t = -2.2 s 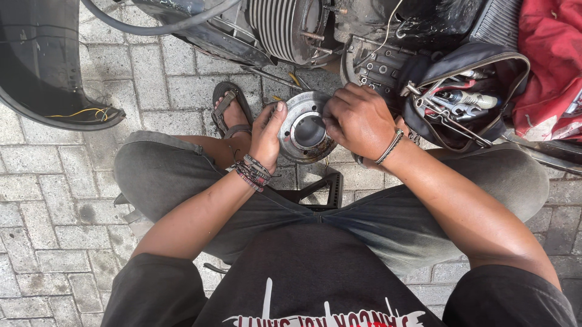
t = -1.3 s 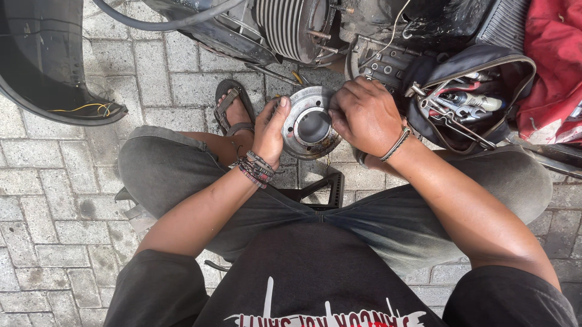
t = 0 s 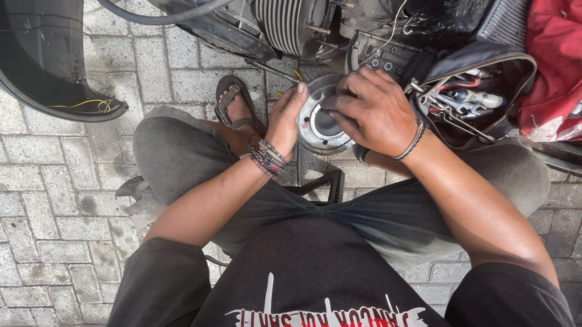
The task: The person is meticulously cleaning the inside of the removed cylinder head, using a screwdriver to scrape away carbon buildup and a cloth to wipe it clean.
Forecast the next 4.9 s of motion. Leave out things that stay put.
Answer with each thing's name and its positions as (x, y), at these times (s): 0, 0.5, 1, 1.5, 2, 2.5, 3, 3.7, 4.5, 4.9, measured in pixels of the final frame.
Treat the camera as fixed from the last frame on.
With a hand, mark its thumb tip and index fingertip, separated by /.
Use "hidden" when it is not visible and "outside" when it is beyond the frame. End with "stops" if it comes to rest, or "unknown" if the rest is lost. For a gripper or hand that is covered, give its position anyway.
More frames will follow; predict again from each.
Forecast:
round finned metal cylinder head: (327, 115) (329, 126) (325, 131) (321, 117) (319, 114) (318, 114) (320, 117) (315, 120) (311, 104) (309, 99)
left hand: (305, 90)/(315, 92) (317, 99)/(323, 98) (318, 105)/(323, 106) (294, 95)/(302, 102) (290, 91)/(297, 103) (290, 91)/(295, 104) (295, 96)/(295, 110) (296, 100)/(303, 101) (286, 91)/(293, 94) (285, 86)/(291, 86)
right hand: (332, 116)/(338, 114) (324, 124)/(329, 126) (319, 131)/(327, 127) (390, 84)/(399, 85) (409, 97)/(409, 83) (374, 105)/(378, 76) (365, 96)/(364, 52) (338, 53)/(341, 51) (357, 35)/(357, 38) (350, 8)/(345, 34)

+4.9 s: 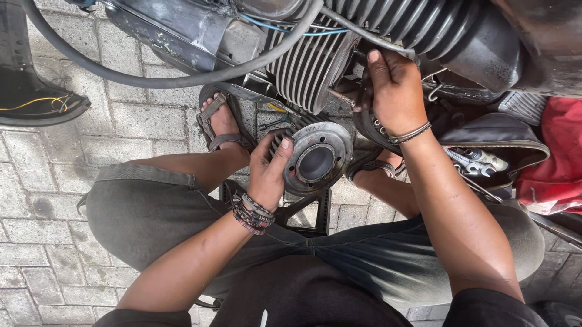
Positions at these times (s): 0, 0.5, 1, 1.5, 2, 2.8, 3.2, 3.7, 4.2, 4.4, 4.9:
round finned metal cylinder head: (315, 158) (314, 157) (313, 156) (315, 156) (323, 157) (321, 161) (319, 162) (313, 158) (345, 161) (365, 157) (393, 163)
left hand: (290, 143)/(295, 137) (286, 143)/(292, 137) (288, 143)/(293, 138) (287, 144)/(291, 137) (295, 144)/(301, 138) (294, 150)/(298, 142) (293, 149)/(298, 145) (287, 147)/(292, 142) (314, 139)/(320, 138) (344, 129)/(346, 128) (391, 139)/(382, 118)
right hand: (371, 58)/(361, 85) (371, 108)/(385, 58) (362, 129)/(367, 114) (403, 125)/(403, 108) (436, 136)/(434, 116) (376, 122)/(388, 74) (378, 93)/(389, 64) (381, 100)/(387, 76) (337, 216)/(377, 125) (344, 209)/(400, 126) (358, 213)/(442, 144)

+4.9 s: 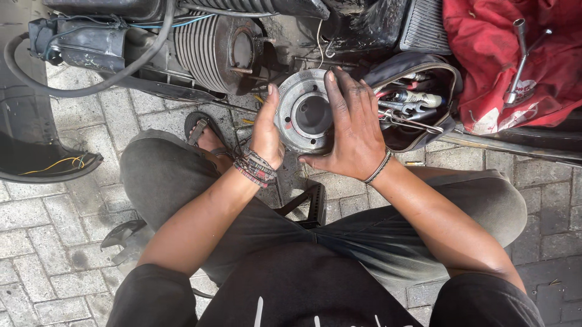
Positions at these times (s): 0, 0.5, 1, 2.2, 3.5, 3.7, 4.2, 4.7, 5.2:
round finned metal cylinder head: (308, 112) (331, 111) (437, 39) (433, 19) (447, 16) (441, 17) (439, 5) (440, 9) (445, 3)
red cloth with white print: (514, 64) (514, 64) (514, 64) (514, 64) (530, 37) (529, 31) (501, 52) (522, 77) (534, 40)
left hand: (285, 86)/(297, 82) (278, 93)/(301, 84) (272, 95)/(302, 100) (288, 89)/(315, 95) (415, 104)/(460, 19) (412, 92)/outside (437, 71)/outside (437, 69)/outside (456, 62)/outside
right hand: (301, 169)/(329, 78) (316, 168)/(357, 79) (390, 90)/(479, 10) (388, 66)/outside (483, 64)/(484, 67) (486, 66)/(485, 66) (530, 66)/(522, 70) (504, 34)/(498, 26) (488, 42)/(484, 46)

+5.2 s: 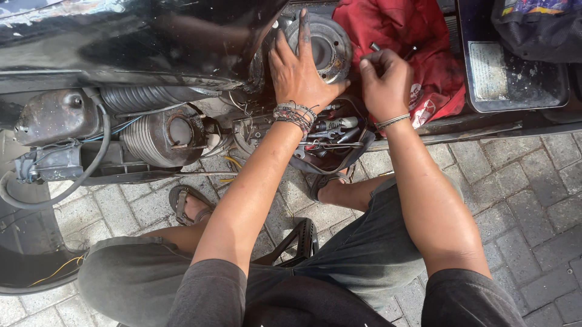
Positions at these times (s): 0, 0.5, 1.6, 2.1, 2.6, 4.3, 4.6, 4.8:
dark navy cloth: hidden hidden hidden hidden hidden hidden (4, 49) (66, 74)
left hand: (353, 86)/(300, 17) (347, 86)/(319, 17) (346, 95)/(313, 30) (346, 103)/(306, 23) (339, 105)/(325, 23) unknown
right hand: (365, 66)/(365, 70) (351, 82)/(342, 75) (355, 60)/(357, 56) (339, 82)/(373, 64) (362, 62)/(363, 69) (326, 69)/(327, 53) (263, 121)/(244, 70) (236, 113)/(225, 97)

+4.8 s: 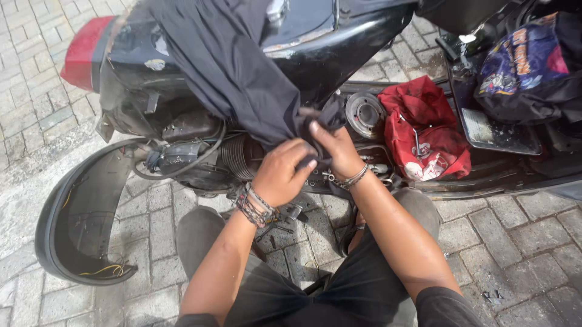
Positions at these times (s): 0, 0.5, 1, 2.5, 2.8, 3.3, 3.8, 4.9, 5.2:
round finned metal cylinder head: (366, 114) (366, 114) (364, 108) (252, 199) (252, 199) (241, 191) (239, 191) (244, 193) (255, 202)
dark navy cloth: (246, 82) (395, 176) (379, 194) (292, 215) (268, 213) (278, 210) (271, 207) (264, 218) (276, 203)
left hand: (314, 161)/(315, 157) (322, 200)/(324, 196) (366, 116)/(334, 111) (229, 200)/(232, 192) (234, 205)/(231, 197) (232, 201)/(221, 191) (232, 202)/(218, 189) (250, 204)/(229, 191) (247, 205)/(238, 192)
right hand: (316, 122)/(307, 117) (501, 137)/(443, 119) (407, 153)/(399, 158) (284, 203)/(283, 199) (273, 215)/(265, 210) (278, 200)/(272, 197) (268, 205)/(266, 203) (261, 223)/(264, 224) (270, 196)/(274, 197)

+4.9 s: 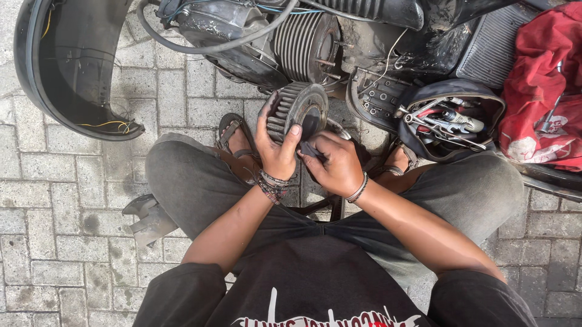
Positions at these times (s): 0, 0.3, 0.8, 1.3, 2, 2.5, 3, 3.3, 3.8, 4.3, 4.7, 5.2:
round finned metal cylinder head: (299, 115) (309, 131) (317, 137) (316, 138) (312, 137) (297, 130) (302, 125) (285, 120) (285, 112) (286, 113) (292, 116) (282, 112)
dark navy cloth: (312, 152) (337, 142) (320, 140) (333, 156) (344, 159) (336, 161) (340, 161) (313, 133) (344, 149) (328, 158) (326, 153) (347, 158)
left hand: (301, 132)/(276, 102) (298, 131)/(286, 105) (304, 128)/(300, 111) (298, 128)/(298, 110) (285, 125)/(290, 113) (269, 119)/(273, 107) (266, 117)/(275, 107) (260, 122)/(250, 109) (278, 122)/(256, 103) (265, 121)/(254, 103) (269, 118)/(261, 103) (270, 114)/(253, 102)
right hand: (306, 156)/(310, 159) (331, 130)/(337, 134) (316, 145)/(314, 140) (322, 139)/(322, 137) (345, 133)/(344, 132) (327, 140)/(330, 140) (338, 125)/(330, 112) (325, 146)/(312, 123) (319, 154)/(311, 129) (334, 138)/(332, 117) (325, 131)/(324, 115) (316, 154)/(307, 131)

